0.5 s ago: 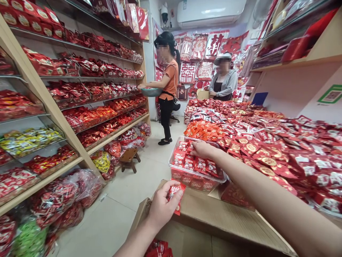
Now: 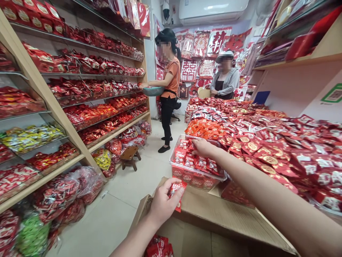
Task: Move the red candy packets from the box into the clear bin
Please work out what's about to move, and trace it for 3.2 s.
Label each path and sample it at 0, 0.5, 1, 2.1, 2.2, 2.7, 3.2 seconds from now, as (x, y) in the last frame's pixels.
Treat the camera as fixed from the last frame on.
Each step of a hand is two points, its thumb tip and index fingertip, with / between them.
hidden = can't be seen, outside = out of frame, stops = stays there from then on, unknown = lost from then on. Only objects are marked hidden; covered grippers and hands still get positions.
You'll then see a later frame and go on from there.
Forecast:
red candy packets with white lettering: (177, 191) (177, 191) (177, 190) (177, 190) (177, 190) (186, 200) (196, 203)
left hand: (181, 189)/(182, 184) (181, 188)/(181, 184) (181, 188)/(181, 181) (181, 189)/(182, 182) (181, 188)/(181, 182) (191, 199)/(190, 185) (204, 216)/(193, 183)
right hand: (192, 153)/(191, 143) (194, 156)/(192, 142) (194, 153)/(194, 145) (192, 154)/(196, 147) (192, 154)/(195, 146) (193, 192)/(192, 191) (205, 191)/(208, 201)

